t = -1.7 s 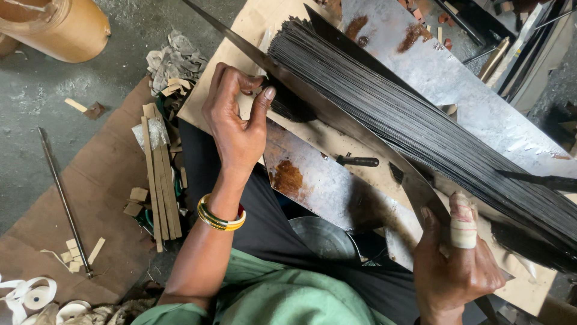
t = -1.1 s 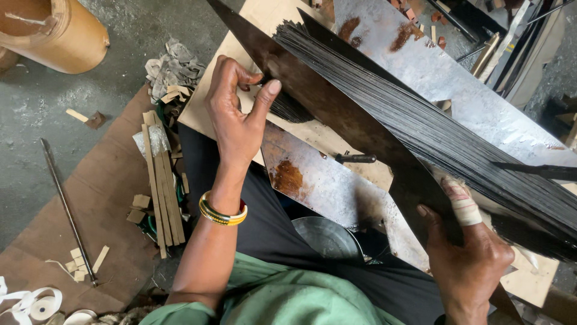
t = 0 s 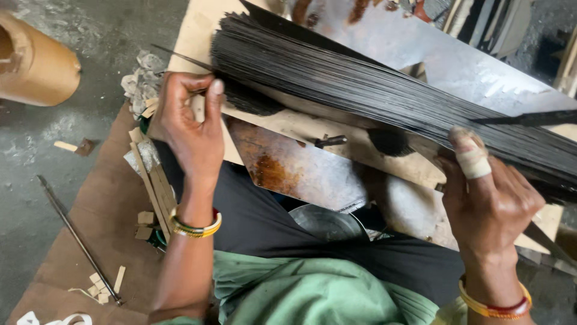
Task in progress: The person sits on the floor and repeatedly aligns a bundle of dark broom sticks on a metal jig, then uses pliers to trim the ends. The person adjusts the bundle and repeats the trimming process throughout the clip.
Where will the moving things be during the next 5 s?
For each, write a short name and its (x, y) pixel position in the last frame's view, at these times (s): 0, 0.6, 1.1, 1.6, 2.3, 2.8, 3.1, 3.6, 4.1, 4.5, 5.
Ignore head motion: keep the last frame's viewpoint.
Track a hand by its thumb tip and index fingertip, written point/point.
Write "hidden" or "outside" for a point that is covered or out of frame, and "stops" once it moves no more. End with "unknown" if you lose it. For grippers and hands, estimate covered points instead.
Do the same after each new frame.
thin notched steel sheet: (379, 126) (364, 114) (368, 122) (400, 132) (409, 127) (404, 126) (398, 125) (392, 133) (395, 135) hidden hidden
left hand: (218, 82)/(203, 89) (223, 85)/(208, 78) (223, 90)/(209, 94) (383, 135)/(401, 115) (342, 113)/(399, 55) (315, 109)/(384, 69) (322, 111)/(385, 75) (324, 110)/(388, 82) (319, 102)/(372, 94) (322, 122)/(368, 110) (332, 83)/(385, 99)
right hand: (450, 153)/(458, 133) (459, 137)/(461, 131) (456, 141)/(461, 135) (459, 147)/(469, 140) (468, 152)/(543, 116) (467, 155)/(517, 112) (466, 152)/(506, 111) (466, 163)/(499, 131) (466, 166)/(491, 144) (470, 167)/(492, 145) (462, 160)/(497, 138)

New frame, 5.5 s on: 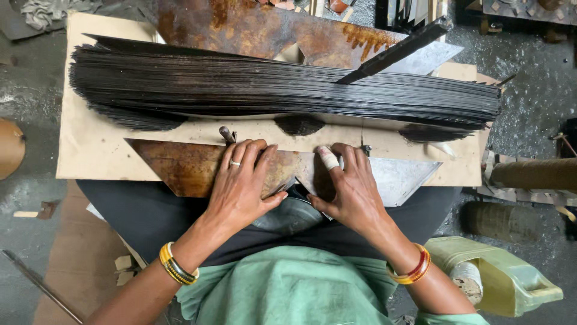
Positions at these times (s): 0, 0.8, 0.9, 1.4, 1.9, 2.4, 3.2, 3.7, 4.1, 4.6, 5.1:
thin notched steel sheet: (296, 164) (294, 161) (295, 161) (297, 167) (337, 145) (337, 117) (284, 123) (302, 115) (305, 118) (299, 129) (299, 122)
left hand: (281, 193)/(270, 144) (283, 191)/(270, 141) (282, 189)/(270, 142) (272, 177)/(281, 164) (317, 146)/(332, 127) (320, 122)/(335, 100) (322, 107)/(327, 105) (324, 95)/(328, 91) (311, 113)/(315, 103) (303, 110)/(302, 114) (294, 109)/(295, 110)
right hand: (310, 197)/(321, 145) (315, 195)/(326, 150) (315, 196)/(327, 146) (357, 180)/(350, 151) (506, 115)/(517, 105) (506, 115)/(505, 100) (497, 122)/(480, 110) (489, 130)/(487, 119) (487, 135)/(486, 124) stops

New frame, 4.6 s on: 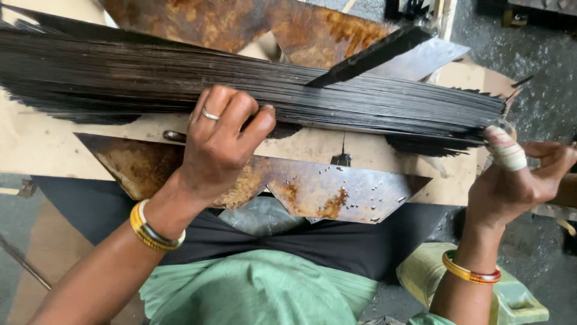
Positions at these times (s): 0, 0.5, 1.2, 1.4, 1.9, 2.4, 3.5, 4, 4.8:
thin notched steel sheet: (279, 123) (277, 115) (281, 117) (284, 113) (290, 114) (281, 115) (287, 121) (272, 117) (238, 122)
left hand: (270, 105)/(267, 111) (258, 104)/(257, 106) (261, 98)/(255, 108) (255, 103)/(252, 112) (266, 96)/(262, 106) (258, 104)/(255, 109) (255, 117)/(252, 118) (230, 109)/(233, 101) (126, 121)/(120, 121)
right hand: (499, 148)/(497, 133) (500, 146)/(496, 131) (503, 143)/(496, 131) (503, 144)/(498, 131) (505, 144)/(498, 131) (496, 142)/(493, 130) (524, 154)/(523, 148) (504, 150)/(513, 140) (389, 132)/(341, 120)

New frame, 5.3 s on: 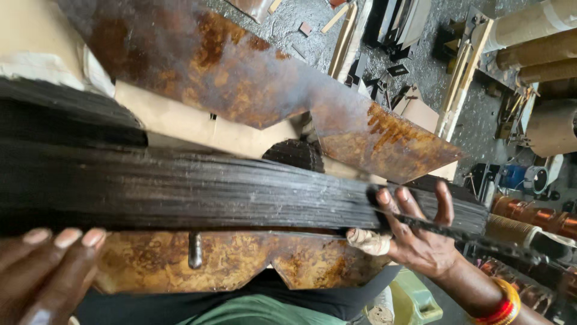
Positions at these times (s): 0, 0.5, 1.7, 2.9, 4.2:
thin notched steel sheet: (272, 248) (272, 248) (285, 255) stops
left hand: (95, 276)/(98, 256) (89, 280)/(85, 265) (265, 310)/(270, 266) (263, 303)/(262, 261) (268, 298)/(257, 258)
right hand: (361, 235)/(349, 235) (372, 239)/(355, 254) (300, 305)/(325, 253) (298, 305)/(315, 262) (303, 313)/(311, 251)

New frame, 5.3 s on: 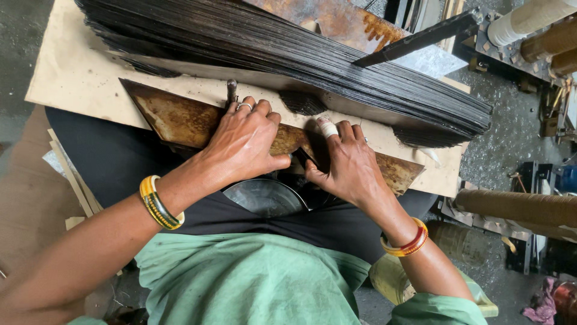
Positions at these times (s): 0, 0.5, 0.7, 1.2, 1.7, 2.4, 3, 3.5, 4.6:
thin notched steel sheet: (296, 140) (297, 139) (299, 144) (309, 160) (281, 139) (313, 166) (296, 106) (297, 105) (275, 75)
pile of rusty steel sheets: (311, 152) (313, 150) (314, 154) (304, 139) (302, 168) (306, 157) stops
left hand: (284, 157)/(266, 126) (284, 162)/(272, 121) (283, 169)/(283, 116) (288, 176)/(298, 143) (287, 191)/(279, 167) (169, 152)/(164, 148) (101, 75)/(98, 66) (94, 94)/(89, 84) (77, 13)/outside
right hand: (308, 165)/(323, 121) (307, 170)/(318, 122) (305, 173)/(322, 119) (331, 142)/(313, 121) (379, 161)/(365, 153) (358, 176)/(355, 148) (374, 137)/(373, 110) (375, 124)/(374, 99) (348, 108)/(345, 88)

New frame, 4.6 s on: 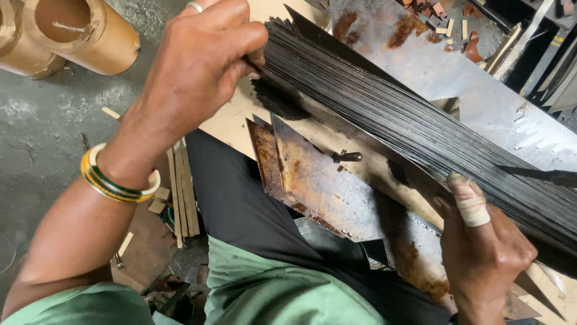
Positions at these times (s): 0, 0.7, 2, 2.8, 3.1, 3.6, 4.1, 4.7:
thin notched steel sheet: (392, 153) (392, 142) (461, 172) (441, 182) (441, 176) (439, 171) hidden hidden
left hand: (240, 65)/(236, 57) (236, 57)/(231, 45) (466, 157)/(470, 155) (433, 158)/(446, 157) (431, 160)/(432, 158) (442, 158)/(455, 151) (348, 133)/(410, 98) (331, 132)/(386, 133)
right hand: (455, 196)/(460, 177) (465, 189)/(461, 162) (502, 193)/(508, 184) (498, 207)/(513, 205) (502, 205)/(513, 205) (489, 206)/(512, 194) (487, 205)/(523, 171) (484, 206)/(511, 188)

